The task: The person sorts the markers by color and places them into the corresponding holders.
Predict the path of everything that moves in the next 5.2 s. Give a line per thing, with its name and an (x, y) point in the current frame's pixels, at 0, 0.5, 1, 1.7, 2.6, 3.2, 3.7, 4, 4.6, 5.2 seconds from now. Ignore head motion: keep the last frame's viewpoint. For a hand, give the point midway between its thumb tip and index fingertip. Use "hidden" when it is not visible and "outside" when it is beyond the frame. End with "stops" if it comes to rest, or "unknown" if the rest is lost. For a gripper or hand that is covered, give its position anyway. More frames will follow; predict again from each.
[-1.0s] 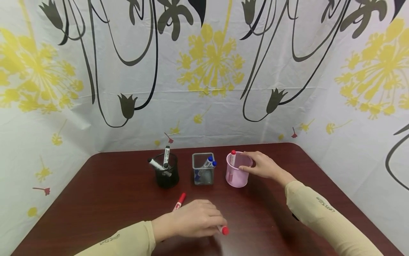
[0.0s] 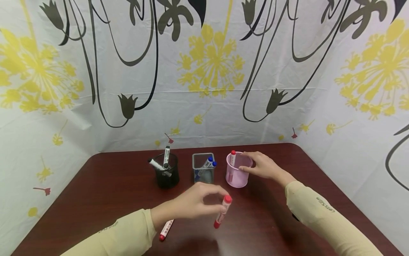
red-capped whiteboard marker: (222, 212) (225, 187) (227, 167) (225, 140) (233, 135) (235, 143) (235, 151) (234, 156) (234, 160) (232, 159)
left hand: (232, 205) (233, 178) (234, 157) (231, 128) (239, 124) (242, 133) (241, 143) (241, 146) (240, 153) (238, 143)

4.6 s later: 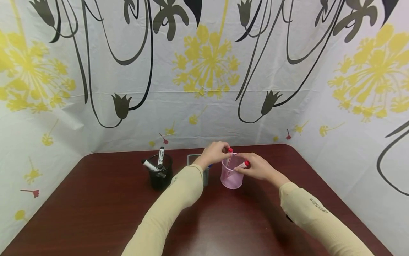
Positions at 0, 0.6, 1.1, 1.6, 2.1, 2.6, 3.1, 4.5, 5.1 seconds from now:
red-capped whiteboard marker: (166, 220) (166, 220) (166, 220) (166, 220) (166, 219) (169, 220) (176, 223) (197, 211) (207, 198)
left hand: (235, 154) (233, 144) (221, 165) (197, 210) (174, 220) (172, 229) (182, 229) (203, 206) (214, 193)

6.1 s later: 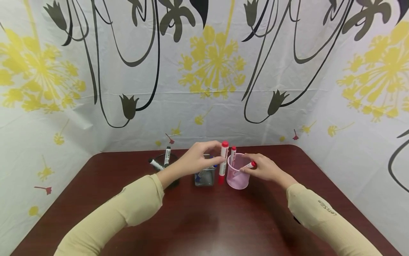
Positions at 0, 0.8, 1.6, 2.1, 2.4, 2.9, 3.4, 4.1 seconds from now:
red-capped whiteboard marker: (223, 163) (232, 147) (236, 144) (238, 146) (239, 149) (238, 154) (239, 157) (241, 158)
left hand: (230, 156) (240, 141) (244, 136) (245, 139) (246, 142) (244, 150) (242, 153) unknown

